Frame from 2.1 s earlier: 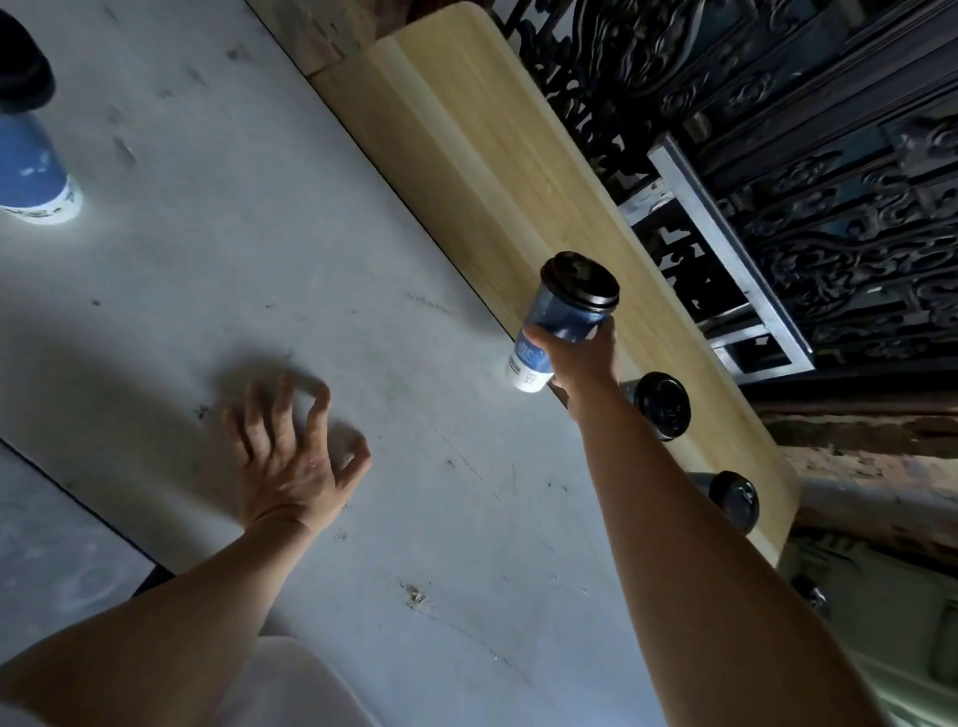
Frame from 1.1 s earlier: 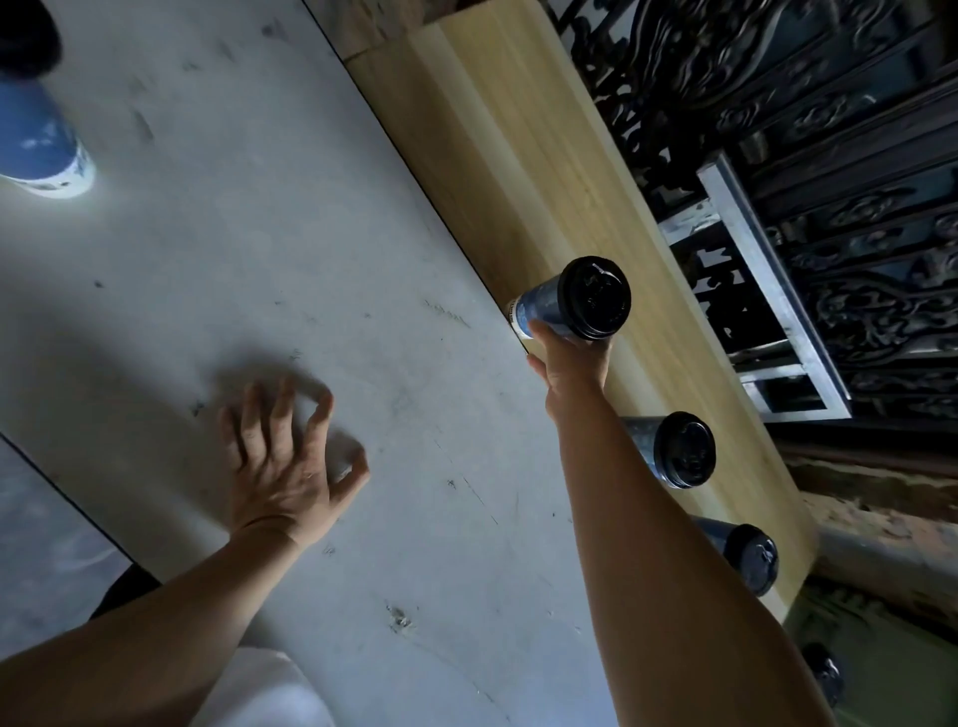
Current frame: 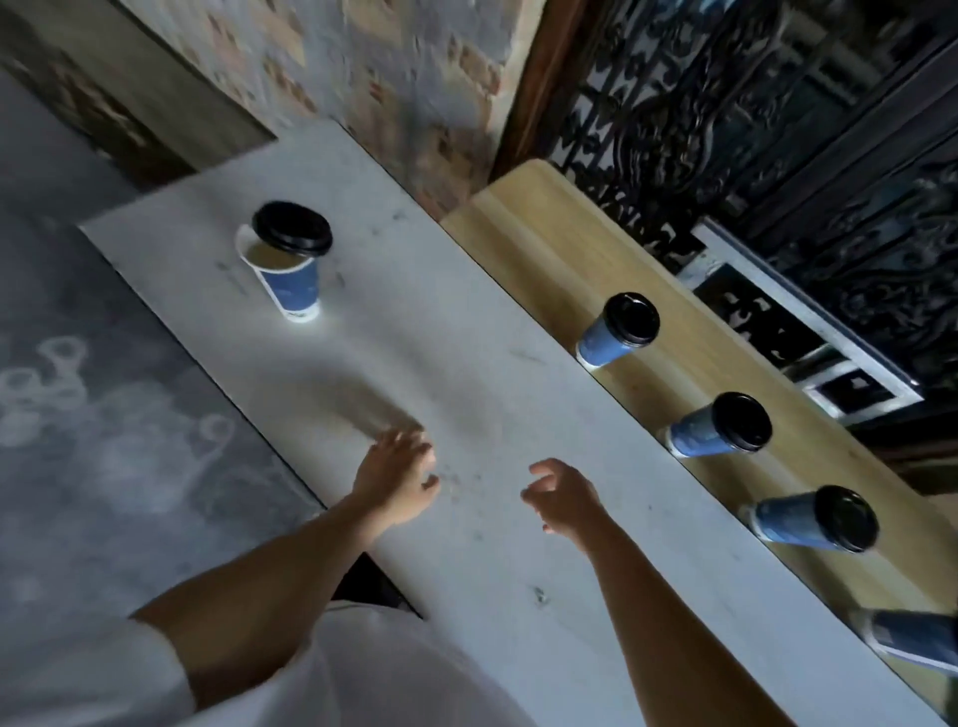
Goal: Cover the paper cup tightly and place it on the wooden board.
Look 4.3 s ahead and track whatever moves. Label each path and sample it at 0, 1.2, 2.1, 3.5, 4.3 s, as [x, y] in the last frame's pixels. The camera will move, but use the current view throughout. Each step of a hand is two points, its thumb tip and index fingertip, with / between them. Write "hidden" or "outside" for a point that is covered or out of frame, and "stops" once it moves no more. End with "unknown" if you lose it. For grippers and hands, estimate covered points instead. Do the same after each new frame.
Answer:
blue and white paper cup: [289, 277] [298, 281] [302, 307] [299, 308] [313, 322]
black plastic cup lid: [292, 228] [317, 245] [317, 305] [318, 299] [330, 313]
left hand: [433, 476]/[427, 460] [269, 288]/[292, 236] [287, 322]/[301, 261] [278, 307]/[304, 260] [281, 245]/[295, 253]
right hand: [524, 492]/[528, 471] [256, 216]/[279, 199] [246, 286]/[296, 242] [263, 287]/[303, 229] [335, 281]/[332, 281]

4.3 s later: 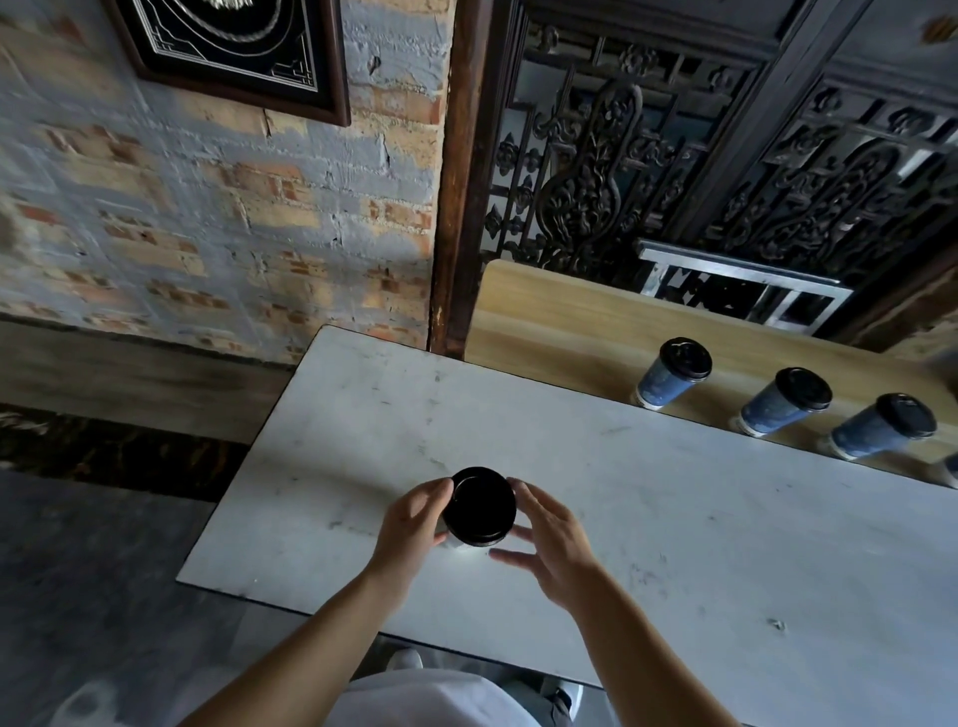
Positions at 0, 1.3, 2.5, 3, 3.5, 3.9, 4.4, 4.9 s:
blue and white paper cup: [473, 523] [474, 511] [475, 503] [476, 496] stops
black plastic cup lid: [479, 505] [477, 486] [479, 484] [477, 481] [479, 486] [481, 483] stops
left hand: [445, 482]/[461, 481] [437, 482]/[449, 480] [445, 453]/[470, 454] [435, 459]/[446, 475] [447, 453]/[451, 477] [449, 448]/[469, 461] [441, 464]/[462, 466] [452, 451]/[463, 462]
right hand: [514, 485]/[498, 484] [512, 486]/[495, 484] [509, 467]/[496, 479] [515, 460]/[490, 462] [518, 468]/[494, 466] [518, 469]/[495, 467] stops

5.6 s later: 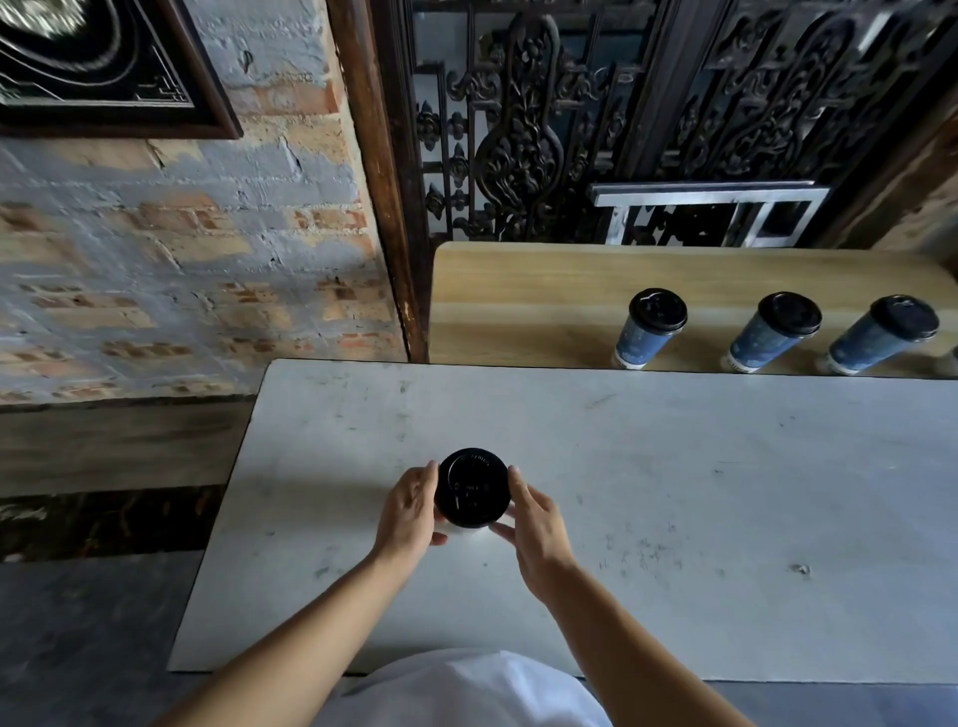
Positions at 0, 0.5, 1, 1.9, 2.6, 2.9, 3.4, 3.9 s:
blue and white paper cup: [472, 505] [471, 493] [576, 458] [629, 334] [595, 341] [612, 339] [625, 345] [560, 354]
black plastic cup lid: [473, 487] [465, 467] [536, 414] [600, 400] [567, 410] [577, 403] [593, 405] [520, 352]
left hand: [431, 461]/[443, 472] [424, 449]/[451, 465] [506, 485]/[488, 489] [536, 529]/[478, 524] [537, 528]/[480, 523] [537, 525]/[478, 520] [533, 524]/[477, 522] [520, 525]/[474, 522]
right hand: [511, 466]/[480, 477] [501, 450]/[480, 451] [552, 472]/[563, 434] [630, 366]/[584, 347] [599, 374]/[553, 356] [615, 361]/[572, 346] [629, 363]/[593, 353] [559, 387]/[535, 330]

